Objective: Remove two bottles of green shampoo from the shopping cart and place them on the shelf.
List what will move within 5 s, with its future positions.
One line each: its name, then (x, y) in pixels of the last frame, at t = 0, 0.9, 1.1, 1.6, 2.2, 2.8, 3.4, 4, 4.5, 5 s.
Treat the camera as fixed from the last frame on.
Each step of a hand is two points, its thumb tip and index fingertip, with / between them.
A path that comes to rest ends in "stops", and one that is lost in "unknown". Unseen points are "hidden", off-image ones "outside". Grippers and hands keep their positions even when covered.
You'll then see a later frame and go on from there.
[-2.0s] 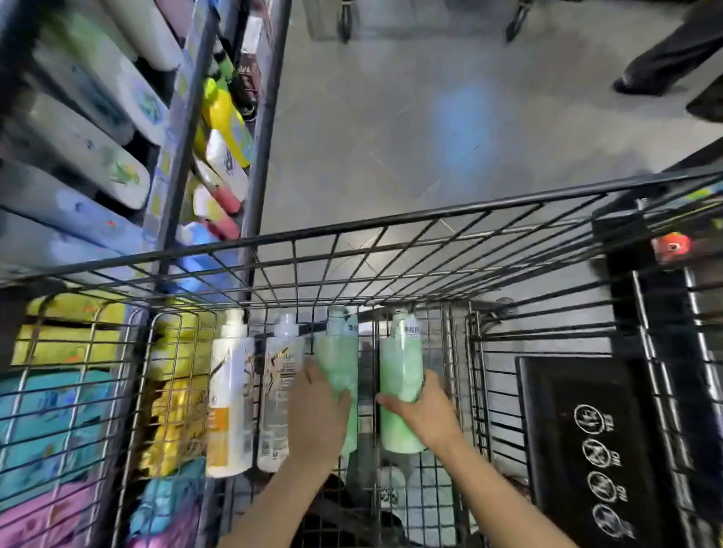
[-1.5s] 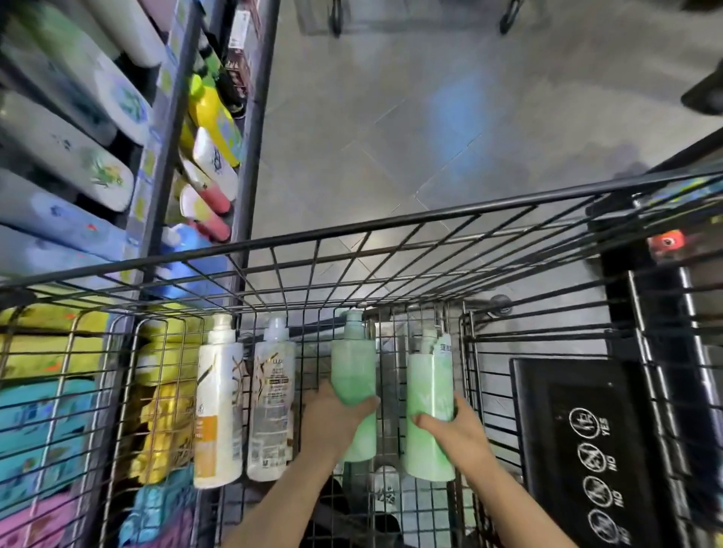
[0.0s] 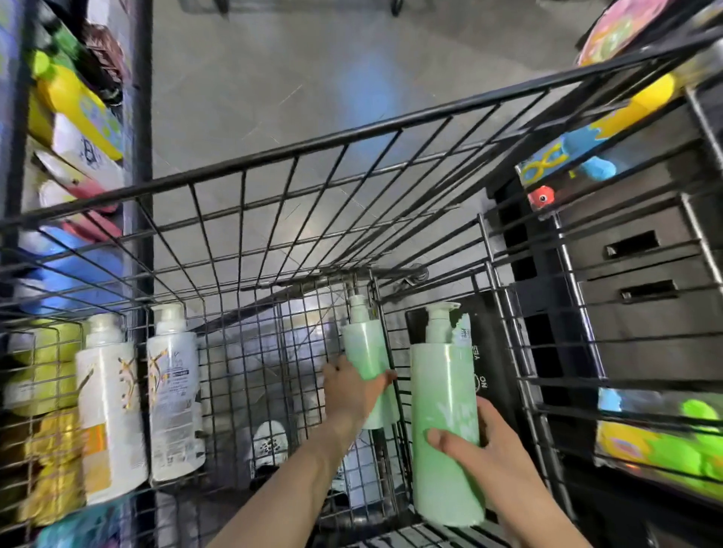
green pump shampoo bottle: (368, 364) (350, 382) (323, 435) hidden hidden hidden hidden hidden hidden hidden
green pump shampoo bottle: (445, 424) (462, 431) (493, 459) hidden hidden hidden hidden hidden hidden hidden
left hand: (395, 372)/(353, 363) (370, 388)/(342, 370) (349, 435)/(309, 394) unknown
right hand: (422, 443)/(440, 404) (442, 444)/(456, 409) (463, 480)/(478, 428) unknown

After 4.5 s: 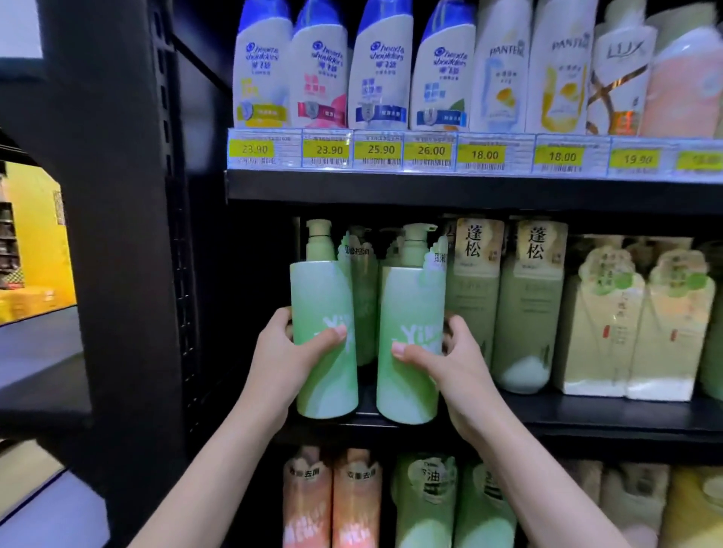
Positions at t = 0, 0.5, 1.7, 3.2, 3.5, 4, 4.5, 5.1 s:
green pump shampoo bottle: (324, 330) (323, 328) (340, 321) (344, 314) (344, 314) hidden hidden hidden
green pump shampoo bottle: (410, 333) (402, 329) (399, 323) (399, 318) (399, 318) hidden hidden hidden
left hand: (346, 331)/(322, 315) (343, 341)/(317, 310) (353, 369)/(332, 337) (341, 394)/(321, 383) (460, 461)/(441, 402) unknown
right hand: (391, 355)/(415, 318) (380, 351)/(408, 322) (378, 369)/(411, 341) (390, 376)/(413, 371) (502, 445)/(501, 418) unknown

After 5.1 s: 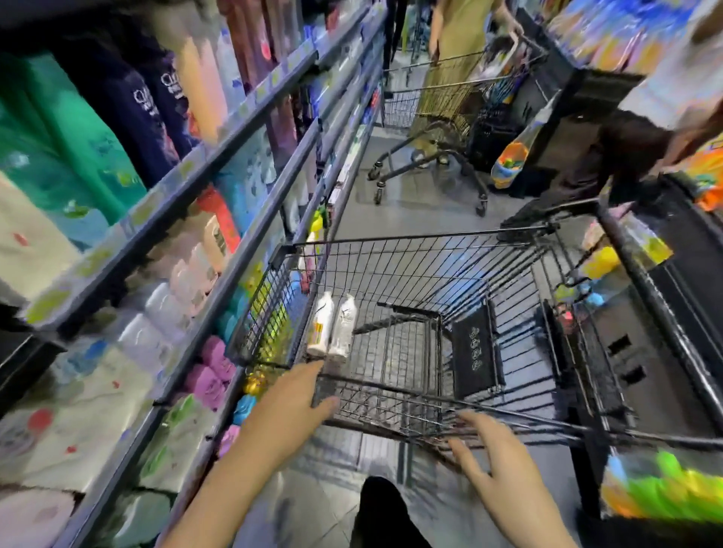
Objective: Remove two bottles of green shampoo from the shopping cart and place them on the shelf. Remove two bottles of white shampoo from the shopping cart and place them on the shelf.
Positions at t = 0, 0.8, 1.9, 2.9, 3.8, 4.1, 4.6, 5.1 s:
white LUX pump bottle: (322, 325) (322, 325) (323, 324) (337, 255) outside hidden hidden hidden
white LUX pump bottle: (343, 329) (343, 329) (366, 337) (416, 271) outside hidden hidden hidden
left hand: (339, 395)/(328, 359) (313, 310)/(301, 304) (335, 327)/(315, 328) (353, 262)/(336, 255) outside unknown
right hand: (448, 438)/(451, 409) (357, 311)/(360, 308) (357, 339)/(368, 333) (404, 278)/(415, 269) outside unknown

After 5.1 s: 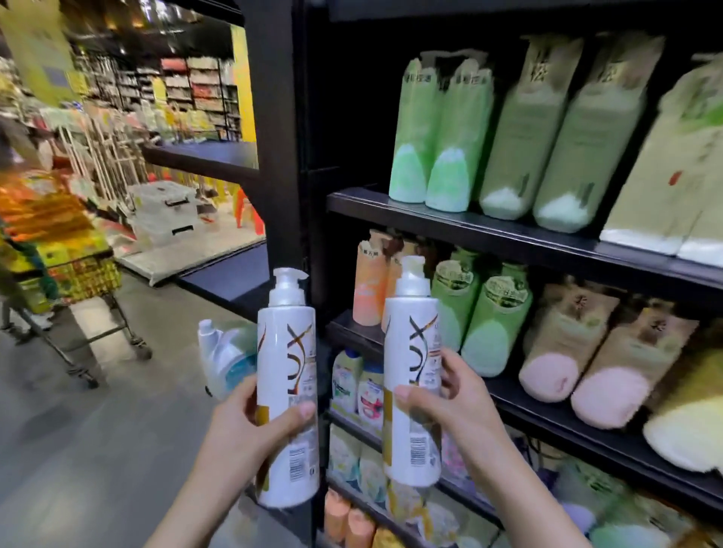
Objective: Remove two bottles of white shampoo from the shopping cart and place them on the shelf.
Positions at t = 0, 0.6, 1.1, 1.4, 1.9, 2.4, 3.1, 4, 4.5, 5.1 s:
white LUX pump bottle: (287, 398) (339, 159) (369, 129) (377, 131) (382, 131) (379, 128) (397, 129) hidden hidden hidden
white LUX pump bottle: (411, 384) (372, 263) (369, 229) (372, 230) (357, 223) (357, 223) (356, 216) (350, 125) (369, 121) (371, 126)
left hand: (323, 407)/(301, 382) (350, 167)/(350, 168) (382, 136)/(367, 140) (391, 144)/(371, 131) (395, 153)/(376, 145) (383, 156)/(373, 144) (382, 176)/(378, 160) (361, 168)/(361, 171) (380, 162)/(356, 160) (374, 161)/(368, 154)
right hand: (398, 398)/(405, 354) (357, 295)/(387, 262) (355, 260)/(387, 232) (356, 265)/(388, 235) (343, 253)/(377, 231) (350, 247)/(379, 221) (350, 243)/(377, 217) (392, 166)/(410, 151) (433, 211)/(447, 221) (438, 213)/(452, 220)

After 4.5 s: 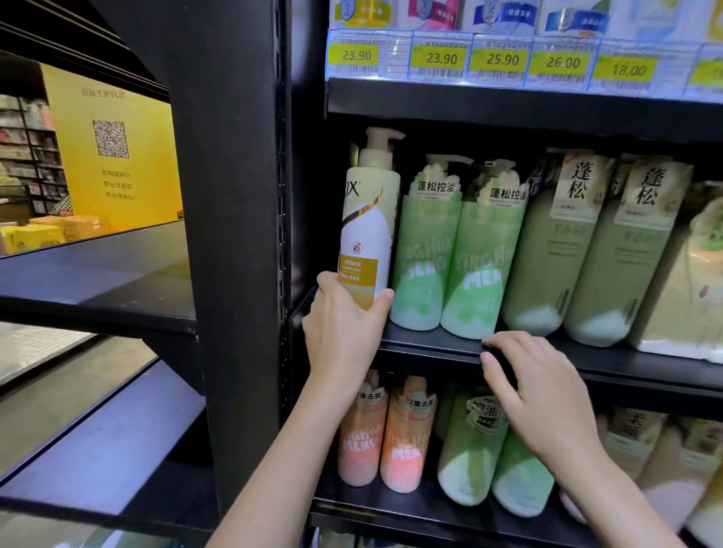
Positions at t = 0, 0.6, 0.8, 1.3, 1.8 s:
left hand: (386, 286)/(344, 282) (382, 287)/(359, 273) (381, 284)/(351, 273) (392, 283)/(347, 272) (380, 309)/(341, 288)

